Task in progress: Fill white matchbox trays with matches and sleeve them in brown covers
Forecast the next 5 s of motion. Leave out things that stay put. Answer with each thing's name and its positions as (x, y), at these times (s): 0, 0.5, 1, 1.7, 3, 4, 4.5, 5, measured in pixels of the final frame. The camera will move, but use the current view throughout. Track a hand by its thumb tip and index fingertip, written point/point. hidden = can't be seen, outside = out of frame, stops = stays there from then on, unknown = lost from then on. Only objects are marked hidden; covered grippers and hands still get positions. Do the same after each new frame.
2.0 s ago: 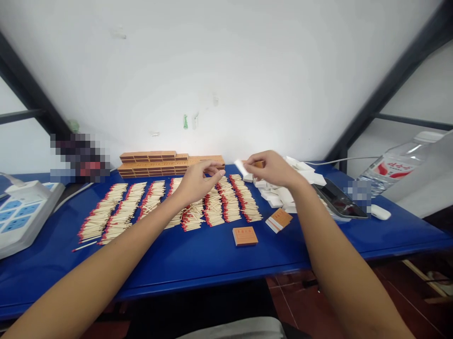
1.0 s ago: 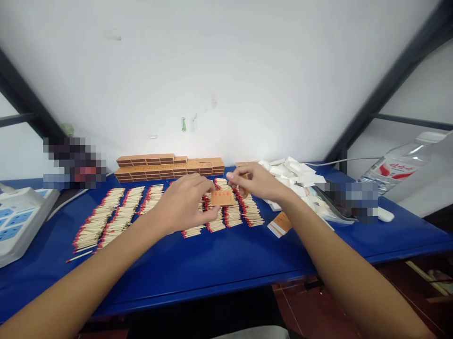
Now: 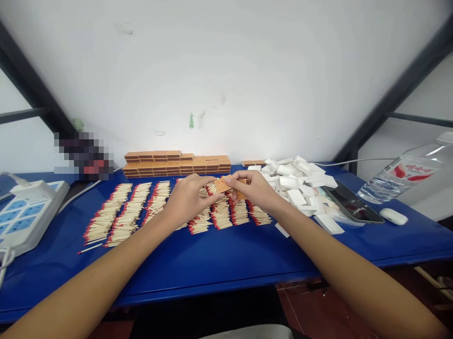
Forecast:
brown matchbox cover: (224, 185) (249, 174) (247, 201) (245, 203) (244, 189) (261, 179) (329, 197) (327, 231)
white matchbox tray: hidden (212, 187) (219, 190) (221, 196) (220, 189) (237, 172) hidden hidden
left hand: (221, 194)/(217, 182) (219, 193)/(211, 182) (225, 199)/(222, 184) (219, 203)/(219, 193) (218, 193)/(217, 188) (220, 190)/(218, 175) (224, 197)/(225, 194) (232, 207)/(232, 203)
right hand: (223, 178)/(230, 189) (244, 165)/(258, 172) (228, 186)/(228, 190) (225, 194)/(227, 198) (227, 191)/(227, 191) (246, 168)/(248, 172) (298, 189)/(293, 184) (294, 224)/(287, 216)

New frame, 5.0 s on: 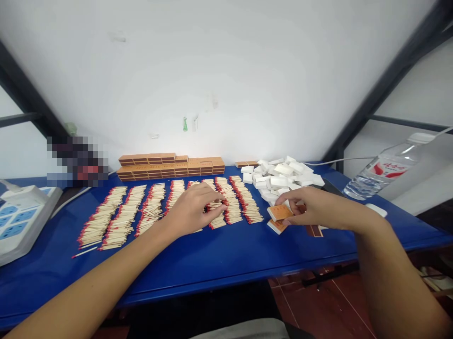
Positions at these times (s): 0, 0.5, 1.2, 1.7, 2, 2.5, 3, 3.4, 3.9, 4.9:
brown matchbox cover: (314, 227) (242, 197) (236, 191) (255, 173) (243, 177) (205, 159) (194, 163) (197, 163) (200, 164) (201, 160)
brown matchbox cover: (280, 213) (212, 185) (214, 180) (236, 163) (225, 171) (191, 154) (180, 156) stops
left hand: (225, 206)/(225, 204) (214, 195)/(212, 183) (210, 192)/(207, 178) (210, 189)/(206, 179) (207, 188)/(205, 177) (204, 189)/(203, 178) (202, 191)/(202, 181) (202, 192)/(202, 183) stops
right hand: (283, 222)/(277, 214) (219, 193)/(220, 182) (217, 180)/(226, 182) (240, 161)/(250, 167) (228, 167)/(233, 171) (193, 152)/(194, 154) (182, 151)/(188, 155) (190, 149)/(194, 153) (205, 148)/(207, 150) (196, 166)/(200, 157)

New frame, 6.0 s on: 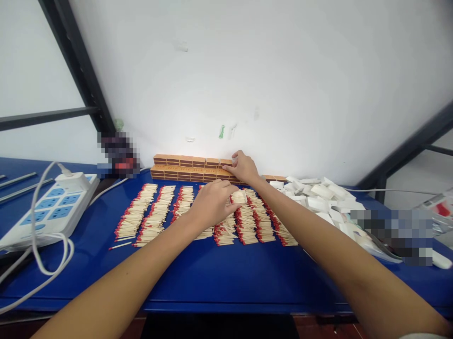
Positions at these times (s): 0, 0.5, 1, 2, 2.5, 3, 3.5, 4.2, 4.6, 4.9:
white matchbox tray: (239, 197) (238, 196) (234, 190) (242, 191) (241, 190) (241, 190) (242, 190) (280, 167) hidden hidden
left hand: (239, 204)/(238, 195) (239, 204)/(236, 194) (233, 197)/(234, 186) (235, 189)/(236, 193) (236, 191)/(235, 197) (235, 191)/(236, 191) (231, 191)/(237, 186) (233, 191)/(236, 186) (238, 197)/(242, 191) (246, 204)/(250, 201)
right hand: (224, 167)/(231, 159) (225, 168)/(229, 156) (242, 187)/(244, 198) (245, 190)/(246, 193) (245, 192)/(246, 193) (245, 192)/(245, 193) (247, 191)/(246, 192) (289, 172)/(288, 173) (324, 222)/(328, 223) (308, 245)/(315, 241)

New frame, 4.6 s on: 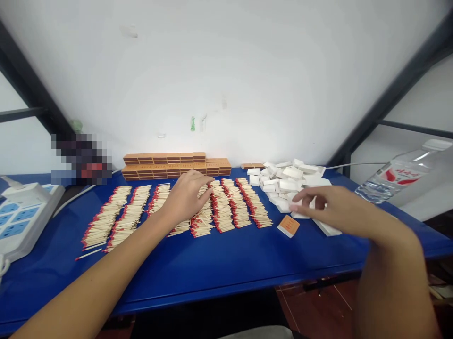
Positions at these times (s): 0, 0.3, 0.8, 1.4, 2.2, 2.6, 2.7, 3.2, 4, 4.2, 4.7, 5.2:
brown matchbox cover: (288, 226) (286, 222) (220, 179) (214, 180) (221, 181) (230, 172) (232, 173) (218, 153) (211, 158) stops
left hand: (211, 189)/(215, 183) (219, 195)/(223, 191) (215, 190)/(215, 179) (215, 188)/(215, 175) (217, 191)/(215, 175) (213, 186)/(207, 175) (212, 187)/(207, 176) stops
right hand: (290, 202)/(295, 203) (278, 225)/(285, 221) (215, 189)/(228, 179) (217, 180)/(223, 181) (220, 177)/(223, 184) (231, 166)/(233, 177) (233, 166)/(236, 175) (220, 154)/(225, 159) (213, 160)/(217, 160) (211, 160)/(216, 159) (239, 166)/(255, 161) (243, 167)/(263, 156)

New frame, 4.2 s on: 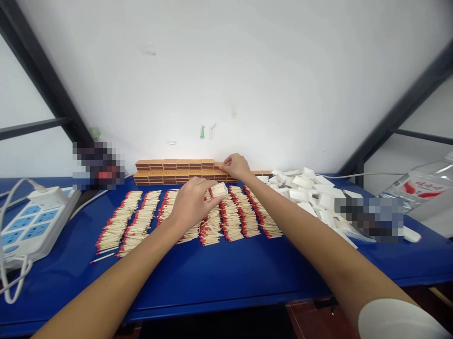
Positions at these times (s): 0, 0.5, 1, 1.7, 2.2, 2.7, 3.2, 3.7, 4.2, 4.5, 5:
white matchbox tray: (219, 189) (219, 191) (219, 191) (219, 191) (219, 191) (220, 192) (220, 193) (222, 194) (221, 194) (226, 198) (243, 187)
brown matchbox: hidden hidden (257, 174) hidden hidden hidden (252, 167) (222, 169) stops
brown matchbox: (266, 172) hidden hidden hidden hidden hidden (262, 167) (232, 170) (233, 169) (237, 169) (237, 169)
left hand: (222, 196)/(219, 185) (223, 198)/(219, 185) (223, 197)/(219, 186) (222, 197)/(219, 186) (222, 198)/(218, 186) (222, 199)/(218, 187) (223, 199)/(219, 188) (226, 200)/(221, 190) (226, 200)/(220, 190) (229, 203)/(225, 191) (226, 198)/(224, 186)
right hand: (220, 167)/(224, 166) (247, 173)/(263, 168) (251, 174)/(271, 164) (250, 174)/(267, 169) (251, 175)/(266, 168) (249, 175)/(263, 167) (245, 169)/(264, 165) (215, 170)/(236, 165) (225, 172)/(232, 177) (228, 191)/(231, 199) (245, 181)/(249, 191)

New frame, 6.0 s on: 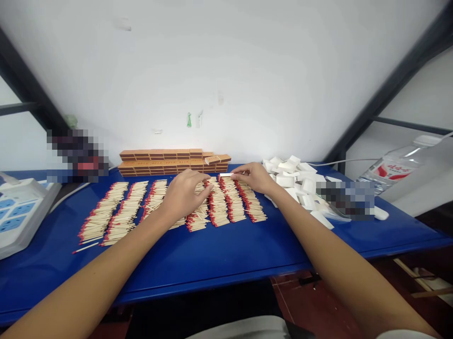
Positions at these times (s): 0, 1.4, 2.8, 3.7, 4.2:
white matchbox tray: (226, 175) (226, 174) (280, 151) hidden hidden
left hand: (211, 185)/(210, 181) (210, 185)/(210, 181) (211, 187)/(211, 184) (209, 186)/(210, 184) (205, 182)/(205, 171)
right hand: (230, 176)/(230, 178) (231, 175)/(232, 175) (289, 152)/(292, 154) (217, 167)/(221, 153) (225, 172)/(224, 162)

